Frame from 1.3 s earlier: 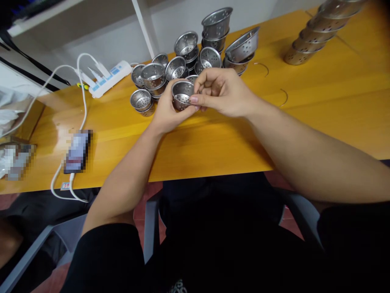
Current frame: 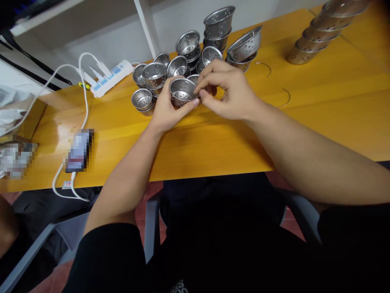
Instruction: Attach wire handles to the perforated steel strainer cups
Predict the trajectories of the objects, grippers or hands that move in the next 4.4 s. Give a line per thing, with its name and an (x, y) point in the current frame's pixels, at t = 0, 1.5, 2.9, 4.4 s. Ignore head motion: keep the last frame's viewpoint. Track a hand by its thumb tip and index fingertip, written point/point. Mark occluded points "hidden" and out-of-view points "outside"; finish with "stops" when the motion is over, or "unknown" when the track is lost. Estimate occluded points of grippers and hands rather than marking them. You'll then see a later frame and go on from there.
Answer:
perforated steel strainer cup: (182, 92) (195, 78) (190, 76) (186, 74)
stack of steel strainer cups: (193, 79) (193, 79) (191, 95) (188, 90)
left hand: (195, 108)/(184, 80) (186, 100)/(182, 80) (190, 98)/(185, 87) (191, 109)/(190, 101)
right hand: (189, 102)/(194, 97) (195, 91)/(200, 73) (191, 99)/(194, 72) (188, 109)/(189, 83)

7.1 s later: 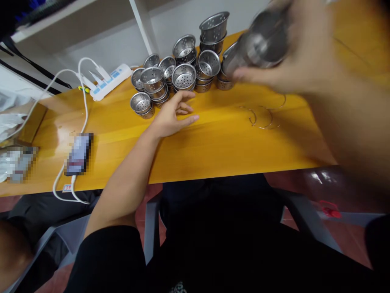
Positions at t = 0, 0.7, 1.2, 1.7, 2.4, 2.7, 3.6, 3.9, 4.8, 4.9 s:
perforated steel strainer cup: (251, 49) (188, 102) (186, 103) (184, 106) (184, 98) (183, 100) (183, 99) (181, 101) (180, 100) (180, 96)
perforated steel strainer cup: (269, 37) (223, 92) (221, 99) stops
curved wire handle: (250, 111) hidden hidden (250, 111) (247, 109) (242, 108) (245, 88) stops
left hand: (196, 120)/(195, 99) (193, 118)/(187, 90) (197, 118)/(187, 92) (197, 121)/(187, 97) (195, 115)/(184, 84) (196, 115)/(184, 87) (191, 120)/(181, 87) (193, 119)/(182, 89) (193, 117)/(182, 86) (191, 116)/(180, 82)
right hand: (215, 91)/(235, 40) (212, 111)/(211, 80) (211, 114)/(212, 88) (257, 111)/(262, 112) (253, 111)/(254, 115) (242, 114)/(253, 112) (226, 90)/(229, 88) (224, 90)/(229, 88) stops

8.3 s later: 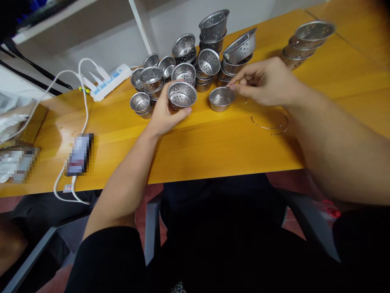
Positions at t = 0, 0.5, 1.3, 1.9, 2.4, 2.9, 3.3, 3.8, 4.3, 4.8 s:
curved wire handle: (244, 90) (243, 90) (244, 90) (239, 91) (237, 92) (238, 92) (237, 93) (237, 92) (238, 92) (223, 89)
left hand: (188, 117)/(182, 83) (191, 116)/(181, 89) (191, 117)/(177, 87) (192, 118)/(183, 86) (194, 116)/(180, 82) (192, 119)/(178, 87) (190, 117)/(174, 80) (191, 118)/(179, 85) (192, 115)/(180, 86) (192, 114)/(182, 82)
right hand: (222, 92)/(228, 91) (222, 92)/(228, 91) (224, 93)/(228, 91) (223, 92)/(225, 90) (217, 92)/(226, 91) (218, 92)/(226, 91) (223, 92)/(225, 92) (224, 92)/(225, 92) (222, 93)/(225, 92) (207, 90)/(218, 89)

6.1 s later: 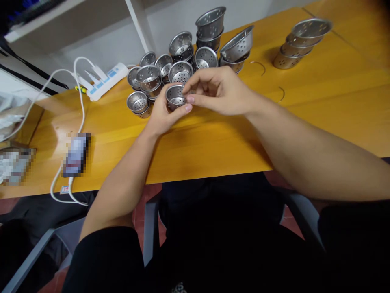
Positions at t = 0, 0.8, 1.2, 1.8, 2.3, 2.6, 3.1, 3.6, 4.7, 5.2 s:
perforated steel strainer cup: (176, 98) (179, 100) (178, 97) (177, 98) (179, 99) (180, 101) (184, 103) (182, 99) (184, 99) (182, 104)
perforated steel strainer cup: (217, 99) (217, 99) (217, 99) (217, 99) (217, 99) (217, 99) (217, 99) (217, 99) (216, 99) (196, 103)
curved wire handle: (185, 95) (186, 99) (182, 85) hidden hidden hidden hidden hidden hidden hidden
left hand: (187, 115)/(182, 87) (191, 116)/(184, 88) (188, 113)/(179, 85) (188, 110)/(179, 85) (188, 119)/(181, 86) (187, 114)/(181, 90) (192, 117)/(180, 95) (190, 110)/(178, 89) (192, 111)/(179, 86) (197, 127)/(193, 87)
right hand: (175, 106)/(184, 97) (178, 107)/(189, 99) (192, 92)/(187, 82) (190, 104)/(183, 100) (187, 115)/(177, 108) (188, 112)/(180, 104) (198, 73)/(204, 79) (190, 103)/(188, 100) (211, 102)/(219, 96) (206, 113)/(206, 112)

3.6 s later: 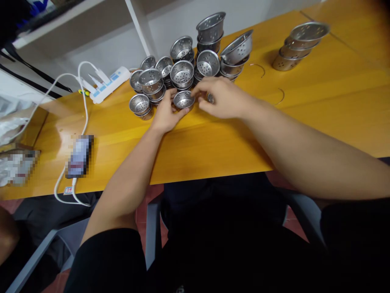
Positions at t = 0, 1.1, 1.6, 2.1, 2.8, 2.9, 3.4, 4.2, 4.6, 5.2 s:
perforated steel strainer cup: (211, 98) (218, 100) (197, 104) (186, 100) (186, 99) (186, 99) (183, 100) (178, 98) (180, 99) (178, 95)
curved wire handle: hidden (260, 126) (260, 126) (260, 126) (258, 123) (258, 123) (244, 108) (207, 80) (205, 84) (204, 86)
left hand: (191, 112)/(179, 91) (194, 112)/(180, 88) (198, 128)/(194, 89) (195, 117)/(183, 86) (195, 115)/(183, 86) (195, 115)/(183, 86) (195, 115)/(182, 87) (192, 115)/(177, 81) (189, 117)/(180, 85) (188, 112)/(176, 81)
right hand: (192, 105)/(189, 102) (212, 103)/(220, 97) (207, 114)/(207, 113) (268, 113)/(272, 114) (263, 123)/(264, 124) (262, 123)/(264, 124) (251, 113)/(244, 109) (193, 75)/(194, 75) (192, 77)/(188, 75) (193, 78)/(189, 80)

